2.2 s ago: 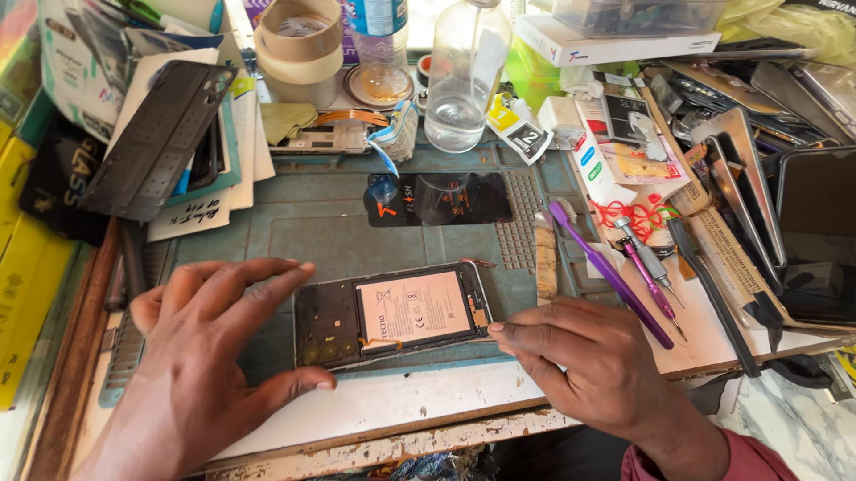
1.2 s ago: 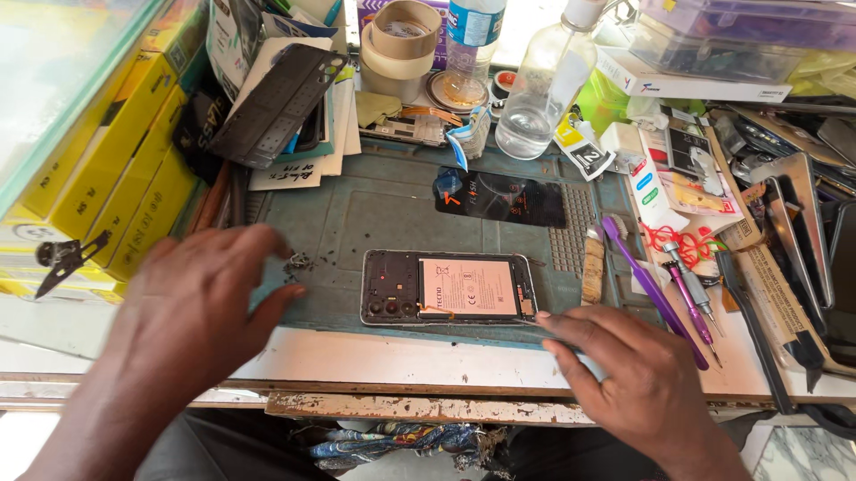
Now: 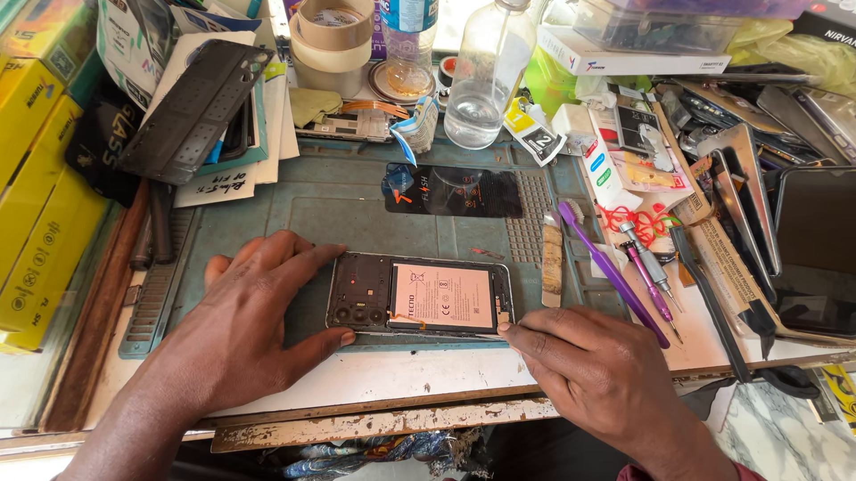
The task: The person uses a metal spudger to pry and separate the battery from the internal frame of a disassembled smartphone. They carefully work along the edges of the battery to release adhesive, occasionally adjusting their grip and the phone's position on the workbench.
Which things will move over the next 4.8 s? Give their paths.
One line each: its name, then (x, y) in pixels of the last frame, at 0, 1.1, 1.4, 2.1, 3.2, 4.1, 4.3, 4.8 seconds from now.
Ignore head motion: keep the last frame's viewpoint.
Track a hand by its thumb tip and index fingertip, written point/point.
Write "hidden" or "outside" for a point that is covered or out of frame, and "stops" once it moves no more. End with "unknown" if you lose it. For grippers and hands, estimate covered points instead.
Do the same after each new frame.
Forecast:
metal tweezers: (511, 338) (452, 337) (447, 342) (440, 340) (501, 397) (437, 349) (418, 337) (418, 331)
left hand: (341, 341)/(333, 248) (344, 343)/(335, 249) (341, 345)/(338, 245) (342, 344)/(336, 246) (201, 306)/(219, 286) (302, 316)/(304, 234) (314, 314)/(306, 226) (331, 344)/(329, 259)
right hand: (522, 356)/(508, 332) (485, 362)/(455, 331) (476, 363)/(448, 335) (468, 356)/(448, 335) (494, 408)/(497, 382) (459, 377)/(443, 347) (445, 362)/(427, 328) (445, 362)/(427, 326)

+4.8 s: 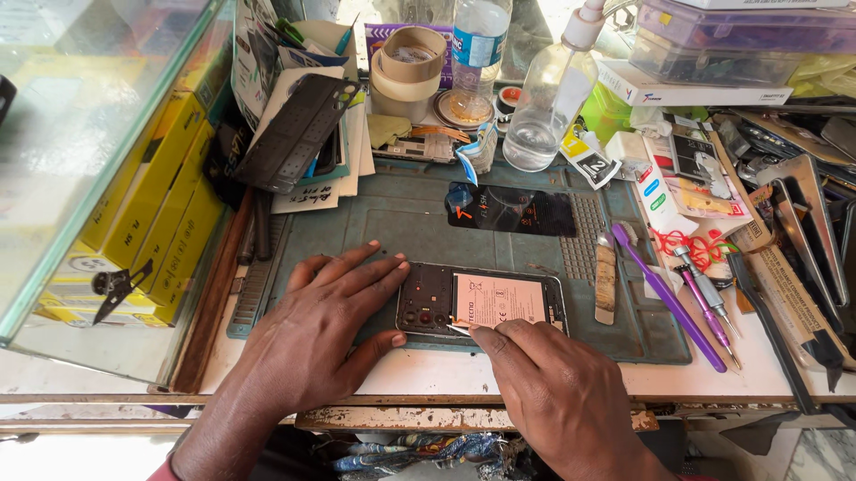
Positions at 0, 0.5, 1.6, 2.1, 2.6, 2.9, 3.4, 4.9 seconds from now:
metal tweezers: (475, 335) (467, 340) (464, 338) (465, 342) (465, 346) (465, 346) (470, 350) (488, 353)
left hand: (398, 342)/(398, 266) (398, 345)/(400, 270) (396, 347)/(396, 271) (400, 350)/(400, 273) (408, 359)/(410, 275) (443, 352)/(442, 324) (387, 340)/(388, 303) (432, 338)/(425, 330)
right hand: (499, 365)/(484, 331) (494, 365)/(472, 330) (484, 361)/(470, 334) (486, 359)/(463, 334) (483, 357)/(463, 338) (486, 360)/(466, 338) (480, 367)/(475, 345) (489, 360)/(487, 329)

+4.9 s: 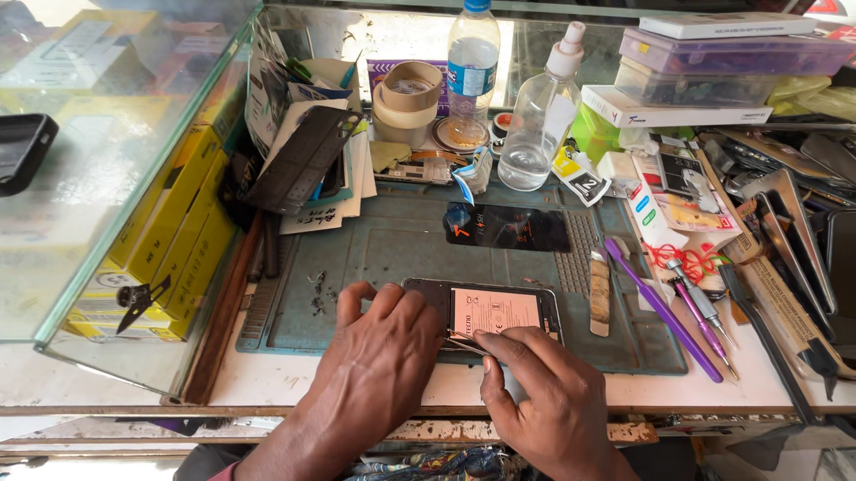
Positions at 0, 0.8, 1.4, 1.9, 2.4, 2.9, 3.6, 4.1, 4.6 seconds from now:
metal tweezers: (487, 355) (524, 338) (593, 335) (650, 356) (660, 406) (653, 420) (607, 423) (624, 430) (647, 425)
opened smartphone with exposed battery: (479, 315) (487, 315) (487, 315) (487, 315) (506, 317) stops
left hand: (434, 342)/(428, 335) (350, 307)/(351, 283) (382, 326)/(389, 272) (477, 353)/(477, 265) (504, 361)/(507, 285) (512, 362)/(505, 285) stops
right hand: (489, 362)/(486, 332) (524, 346)/(521, 322) (574, 336)/(570, 305) (651, 364)/(641, 345) (616, 389)/(620, 358) (606, 394)/(607, 368) (583, 391)/(588, 374) (590, 387)/(594, 368) (602, 389)/(607, 366)

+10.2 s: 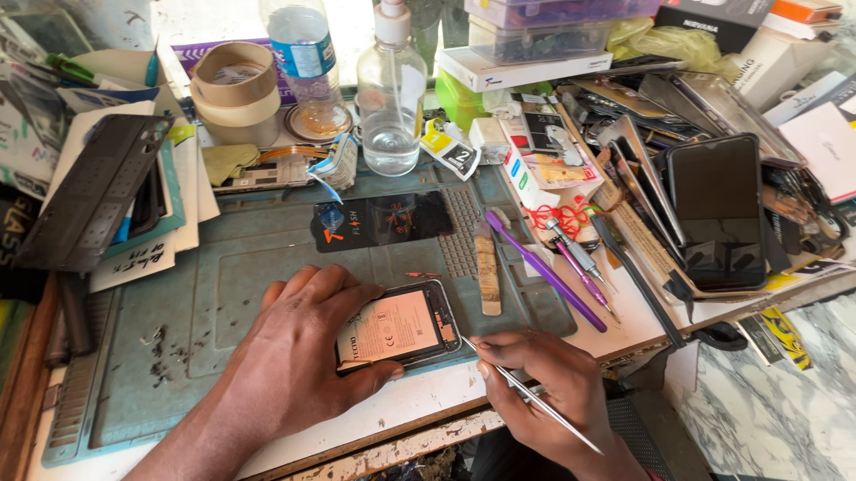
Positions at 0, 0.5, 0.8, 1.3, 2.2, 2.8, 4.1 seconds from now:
metal tweezers: (532, 397) (525, 403) (517, 410) (537, 401) (517, 417) (525, 406) (542, 402)

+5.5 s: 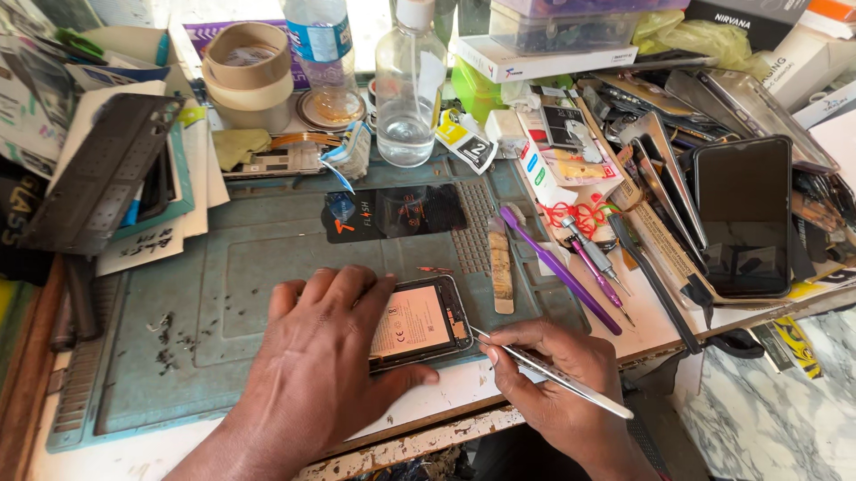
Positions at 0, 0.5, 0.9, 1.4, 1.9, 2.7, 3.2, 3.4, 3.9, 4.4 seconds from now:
metal tweezers: (551, 374) (546, 395) (549, 388) (551, 387) (541, 397) (544, 385) (529, 403) (533, 400) (553, 345) (549, 378)

